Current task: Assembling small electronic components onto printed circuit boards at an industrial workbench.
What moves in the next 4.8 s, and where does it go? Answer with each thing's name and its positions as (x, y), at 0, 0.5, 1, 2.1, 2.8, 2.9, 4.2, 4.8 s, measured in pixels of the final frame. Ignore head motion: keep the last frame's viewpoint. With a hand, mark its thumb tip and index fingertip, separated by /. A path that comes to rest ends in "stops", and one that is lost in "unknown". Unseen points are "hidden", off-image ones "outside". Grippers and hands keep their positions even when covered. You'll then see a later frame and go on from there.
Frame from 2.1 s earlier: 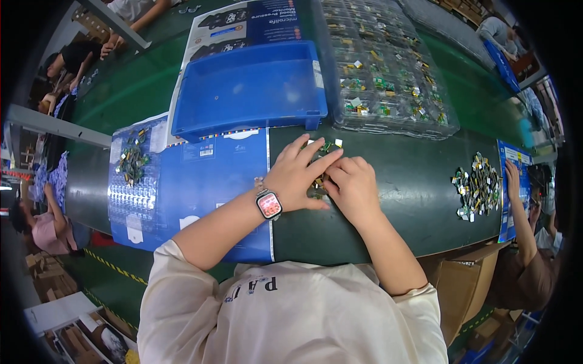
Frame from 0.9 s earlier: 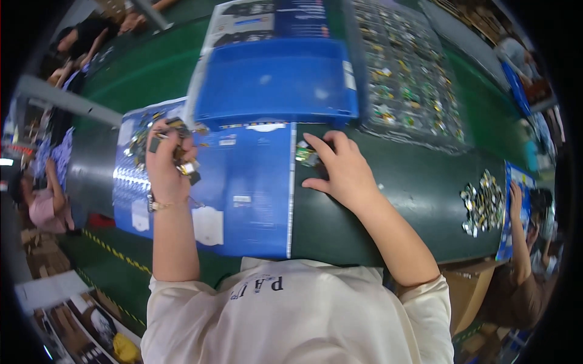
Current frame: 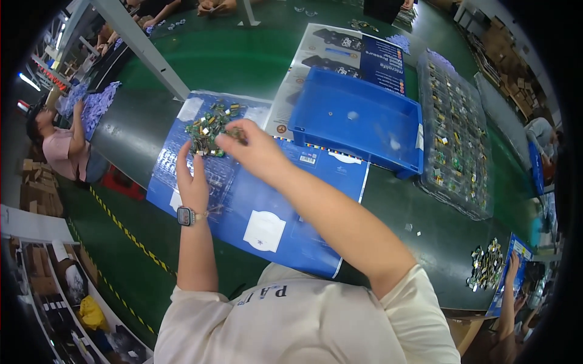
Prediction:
pile of green circuit boards with white displays: (484, 268) (484, 268) (484, 268) (484, 268) (472, 263) (471, 259) (429, 258) (415, 268)
left hand: (200, 157)/(190, 142) (238, 163)/(230, 138) (283, 325)/(406, 222) (391, 225)/(398, 207) (387, 218)/(391, 220) (385, 217)/(390, 219) (388, 291)/(429, 249) (390, 288)/(419, 267)
right hand: (228, 144)/(236, 139) (361, 236)/(357, 225) (391, 256)/(389, 252) (466, 263)/(489, 258) (460, 253)/(473, 248) (456, 253)/(470, 247) (411, 294)/(438, 250) (395, 285)/(422, 256)

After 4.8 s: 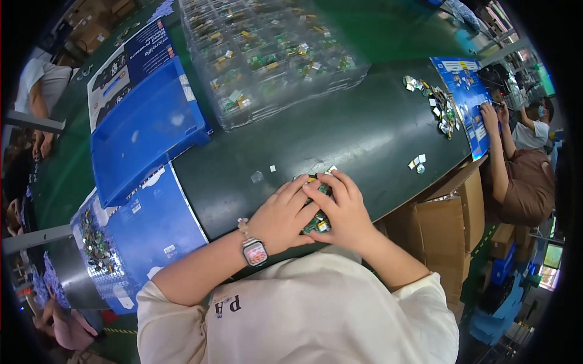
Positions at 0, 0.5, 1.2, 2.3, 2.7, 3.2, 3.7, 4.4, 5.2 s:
pile of green circuit boards with white displays: (318, 200) (282, 218) (272, 213) stops
left hand: (309, 240)/(320, 197) (259, 245)/(280, 214) (239, 210)/(243, 192) (140, 265)/(134, 253) (160, 267)/(149, 256) (171, 281)/(159, 263) (172, 274)/(160, 260) (198, 249)/(202, 238) (192, 194)/(202, 194)
right hand: (314, 231)/(307, 188) (282, 243)/(282, 188) (321, 212)/(317, 206) (326, 219)/(325, 179) (330, 211)/(324, 189) (350, 199)/(344, 195) (331, 185)/(326, 178) (307, 169)/(306, 162) (205, 207)/(203, 207)

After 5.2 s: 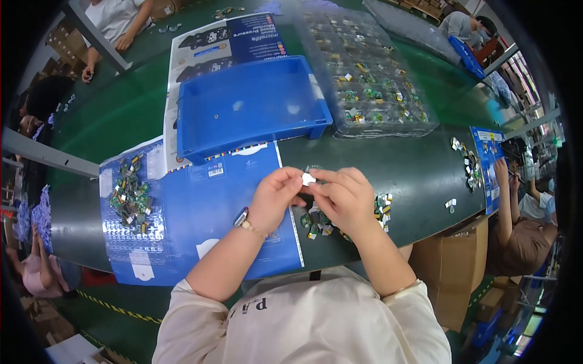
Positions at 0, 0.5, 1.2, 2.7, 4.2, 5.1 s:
green circuit board with small display: (309, 177) (306, 173) (291, 155) (320, 212) (314, 196) (327, 200)
left hand: (298, 177)/(305, 181) (300, 179)/(300, 180) (284, 162)/(286, 154) (308, 198)/(318, 205) (298, 196)/(308, 193) (313, 202)/(320, 199)
right hand: (316, 191)/(321, 188) (312, 187)/(314, 184) (306, 142)/(303, 137) (326, 222)/(325, 211) (335, 228)/(341, 186) (328, 205)/(330, 203)

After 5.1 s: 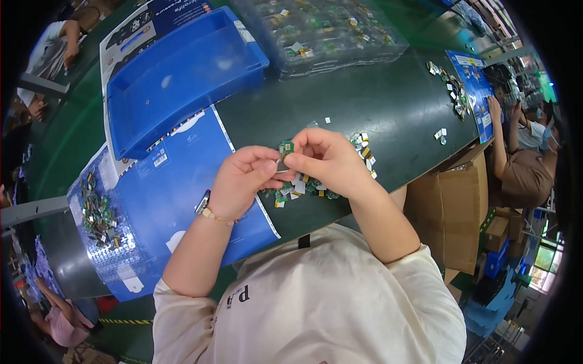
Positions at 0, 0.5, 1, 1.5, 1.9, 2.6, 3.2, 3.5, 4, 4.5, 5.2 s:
green circuit board with small display: (285, 156) (286, 165) (288, 165) (285, 160) (285, 157) (288, 155) (274, 146) (268, 143) (272, 145) (274, 146) (263, 141)
left hand: (269, 162)/(278, 157) (268, 160)/(279, 160) (265, 163)/(277, 160) (263, 159)/(277, 155) (262, 156)/(276, 151) (275, 164)/(279, 159) (266, 159)/(276, 148) (263, 159)/(270, 147) (271, 162)/(271, 152) (269, 163)/(271, 150) (263, 156)/(268, 141)
right hand: (287, 162)/(290, 159) (287, 171)/(291, 164) (288, 170)/(288, 164) (284, 165)/(288, 162) (284, 163)/(291, 159) (286, 161)/(294, 135) (289, 156)/(292, 151) (286, 153)/(290, 145) (290, 151)/(294, 146) (289, 150)/(291, 147) (283, 155)/(271, 136)

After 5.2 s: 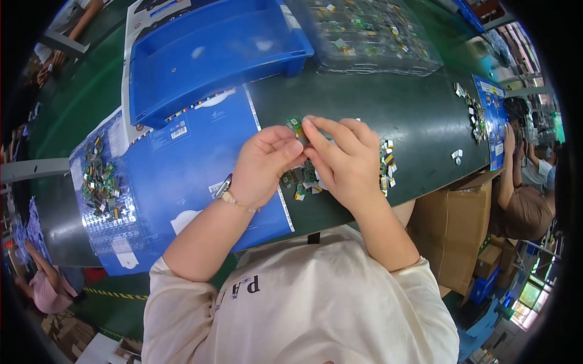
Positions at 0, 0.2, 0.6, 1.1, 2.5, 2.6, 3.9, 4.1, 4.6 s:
green circuit board with small display: (297, 130) (301, 130) (305, 137) (307, 134) (283, 107) stops
green circuit board with small display: hidden hidden hidden hidden (334, 152) (332, 149) (295, 130) (295, 133) (291, 111)
left hand: (293, 145)/(300, 132) (299, 148)/(304, 130) (300, 154)/(308, 134) (299, 146)/(309, 131) (287, 132)/(300, 135) (289, 133)/(301, 134) (292, 136)/(296, 118) (289, 136)/(294, 124) (284, 115)/(291, 104)
right hand: (314, 148)/(309, 127) (318, 150)/(315, 135) (319, 157)/(318, 148) (333, 152)/(337, 150) (345, 164)/(350, 153) (345, 165)/(350, 155) (308, 135)/(306, 123) (305, 137)/(306, 128) (305, 72)/(309, 66)

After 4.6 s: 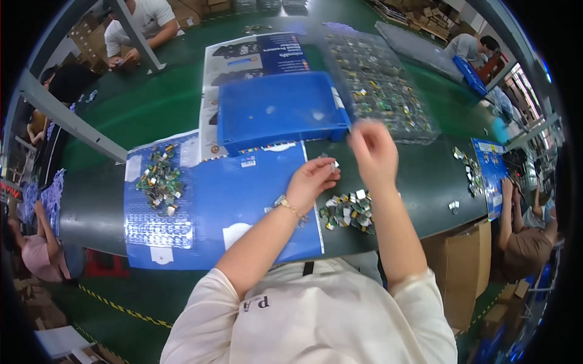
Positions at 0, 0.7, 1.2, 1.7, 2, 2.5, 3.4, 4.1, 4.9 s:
green circuit board with small display: (333, 167) (334, 182) (352, 180) (344, 177) (345, 177) (359, 172) (356, 173) (353, 173) (334, 169)
left hand: (329, 168)/(333, 162) (328, 172)/(337, 174) (342, 168)/(352, 171) (335, 166)/(343, 169) (336, 167)/(345, 170) (351, 175)/(353, 171) (344, 173)/(350, 173) (340, 172)/(346, 171) (325, 182)/(327, 173)
right hand: (349, 139)/(352, 135) (360, 183)/(350, 174) (359, 186)/(357, 176) (360, 187)/(360, 185) (353, 185)/(352, 179) (361, 170)/(360, 171) (355, 178)/(356, 176) (354, 176)/(362, 175) (334, 182)/(333, 157)

